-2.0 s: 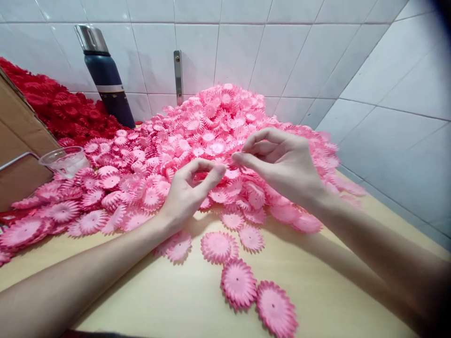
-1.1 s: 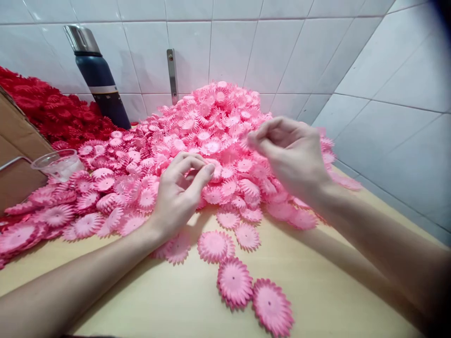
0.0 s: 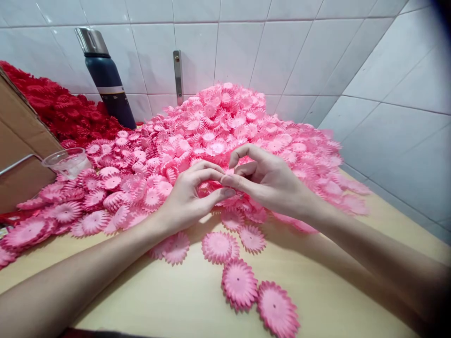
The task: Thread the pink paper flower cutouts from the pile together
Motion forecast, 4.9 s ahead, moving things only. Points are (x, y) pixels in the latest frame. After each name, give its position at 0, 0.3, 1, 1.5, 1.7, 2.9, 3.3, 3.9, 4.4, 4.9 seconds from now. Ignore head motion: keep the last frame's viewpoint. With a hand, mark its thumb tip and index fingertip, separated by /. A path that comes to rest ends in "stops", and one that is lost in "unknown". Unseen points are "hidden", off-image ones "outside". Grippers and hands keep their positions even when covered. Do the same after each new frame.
small bunch of pink paper flower cutouts: (229, 177) (228, 176) (231, 169) (226, 171) (233, 162) (229, 176) (226, 174) (233, 157) (251, 151) (231, 173)
left hand: (236, 190)/(235, 187) (227, 180)/(226, 183) (223, 175)/(226, 176) (224, 176)/(226, 179) (220, 174)/(221, 176) (233, 186)/(234, 189) (223, 175)/(224, 183) (216, 171)/(220, 173) (215, 172)/(213, 166) (233, 184)/(233, 182)
right hand: (222, 185)/(231, 173) (226, 191)/(225, 170) (233, 165)/(240, 160) (231, 175)/(236, 164) (236, 159)/(242, 150) (222, 186)/(237, 172) (233, 178)/(235, 160) (236, 159)/(243, 144) (249, 154)/(256, 147) (227, 178)/(243, 166)

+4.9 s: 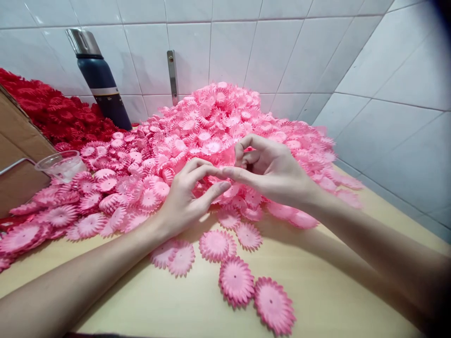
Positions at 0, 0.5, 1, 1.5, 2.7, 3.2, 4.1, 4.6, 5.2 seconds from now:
small bunch of pink paper flower cutouts: (225, 172) (224, 173) (225, 177) (225, 174) (267, 127) hidden hidden hidden hidden
dark-edged pink paper flower stack: (274, 305) (274, 305) (274, 305) (274, 305) (274, 305) (274, 305) (285, 300) (251, 174) (221, 164)
left hand: (228, 183)/(229, 181) (229, 183)/(234, 190) (227, 184)/(225, 183) (224, 183)/(231, 183) (208, 164)/(211, 165) (201, 165)/(205, 153) (232, 201)/(229, 180) (244, 209)/(236, 185) (212, 173)/(218, 173)
right hand: (221, 177)/(237, 165) (221, 182)/(231, 176) (222, 187)/(218, 176) (226, 186)/(232, 171) (258, 126)/(271, 123) (213, 252)/(224, 245) (289, 290)/(287, 298) (252, 185)/(257, 184) (227, 168)/(235, 170)

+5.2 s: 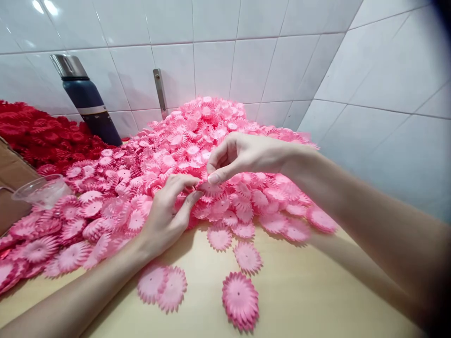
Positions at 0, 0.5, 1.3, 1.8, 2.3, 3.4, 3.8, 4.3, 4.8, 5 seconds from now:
dark-edged pink paper flower stack: (208, 182) (200, 175) (194, 181) (194, 182) (197, 181) (196, 178) (196, 181) (199, 183) (212, 169) (217, 156)
left hand: (200, 192)/(207, 190) (195, 185)/(196, 179) (190, 178)/(191, 178) (197, 185)/(198, 193) (199, 187)/(200, 193) (198, 186)/(201, 190) (200, 186)/(201, 193) (202, 190)/(194, 202) (196, 184)/(187, 199) (190, 183)/(183, 197)
right hand: (213, 188)/(222, 189) (206, 177)/(209, 179) (199, 196)/(199, 179) (202, 193)/(200, 181) (204, 194)/(203, 182) (201, 189)/(199, 178) (200, 190)/(195, 179) (208, 189)/(196, 176) (221, 168)/(220, 154) (231, 153)/(233, 140)

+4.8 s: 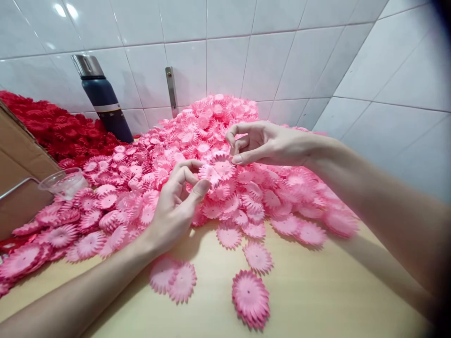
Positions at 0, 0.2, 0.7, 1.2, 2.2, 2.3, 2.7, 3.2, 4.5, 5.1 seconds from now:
dark-edged pink paper flower stack: (225, 166) (230, 153) (262, 128) (228, 192) (251, 166) (247, 166) (251, 147) (247, 150) (240, 157) (240, 160)
dark-edged pink paper flower cutout: hidden hidden (221, 248) (220, 264) stops
left hand: (208, 180)/(199, 195) (202, 179)/(195, 193) (222, 258)/(208, 271) (219, 191)/(209, 200) (194, 172)/(189, 167) (198, 176)/(193, 162) (210, 176)/(209, 166) (249, 153)/(243, 158) (236, 163)/(236, 159) (242, 170)/(236, 163)
right hand: (234, 165)/(233, 151) (244, 150)/(247, 137) (256, 116)/(257, 134) (229, 204)/(229, 187) (247, 176)/(255, 163) (243, 178)/(251, 164) (241, 153)/(265, 151) (240, 157)/(257, 162) (236, 171)/(245, 160) (231, 170)/(249, 164)

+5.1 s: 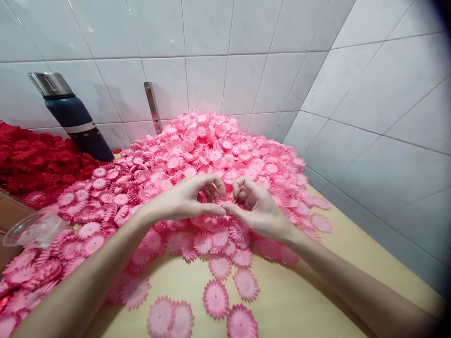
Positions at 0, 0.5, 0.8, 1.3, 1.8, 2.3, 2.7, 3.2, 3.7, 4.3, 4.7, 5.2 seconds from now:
dark-edged pink paper flower stack: (228, 198) (227, 200) (226, 200) (230, 194) (234, 189) (232, 193) (231, 194) (245, 179) (241, 183) (232, 195) (244, 180) (241, 184)
left hand: (230, 213)/(224, 202) (231, 210)/(223, 213) (226, 202)/(219, 198) (234, 204)/(229, 201) (206, 170)/(204, 169) (237, 205)/(227, 204) (235, 205)/(228, 210) (227, 176)/(226, 179) (215, 176)/(217, 176) (233, 205)/(228, 210) (222, 173)/(217, 186) (206, 173)/(205, 155)
right hand: (220, 208)/(235, 199) (221, 207)/(236, 205) (220, 215)/(230, 204) (223, 204)/(234, 197) (232, 194)/(240, 187) (225, 199)/(242, 194) (225, 204)/(238, 202) (241, 179)/(251, 182) (236, 188)/(246, 186) (226, 200)/(243, 203) (238, 184)/(252, 187) (235, 188)/(242, 184)

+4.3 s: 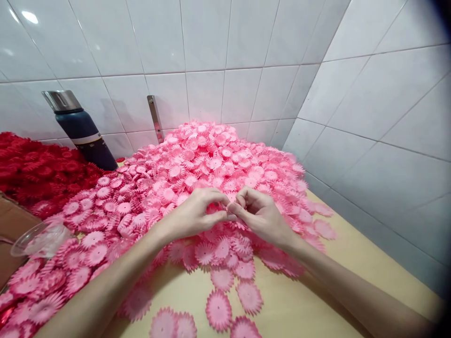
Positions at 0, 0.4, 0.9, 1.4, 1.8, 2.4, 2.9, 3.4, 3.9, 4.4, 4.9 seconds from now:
dark-edged pink paper flower stack: (233, 203) (244, 188) (241, 192) (234, 203) (232, 203) (236, 193) (243, 188) (237, 198) (234, 198) (233, 197) (238, 193)
left hand: (234, 213)/(229, 218) (222, 182)/(218, 194) (207, 181)/(206, 164) (237, 215)/(229, 209) (237, 221)/(228, 212) (230, 197)/(223, 201) (195, 176)/(193, 163) (237, 210)/(232, 204) (238, 214)/(232, 209) (224, 192)/(223, 198) (193, 167)/(191, 155)
right hand: (226, 208)/(243, 211) (238, 192)/(252, 195) (235, 196)/(242, 192) (228, 208)/(239, 202) (228, 207)/(244, 208) (233, 197)/(244, 198) (237, 192)/(243, 187) (229, 207)/(245, 201) (230, 201)/(251, 208) (230, 205)/(240, 199) (234, 199)/(242, 194)

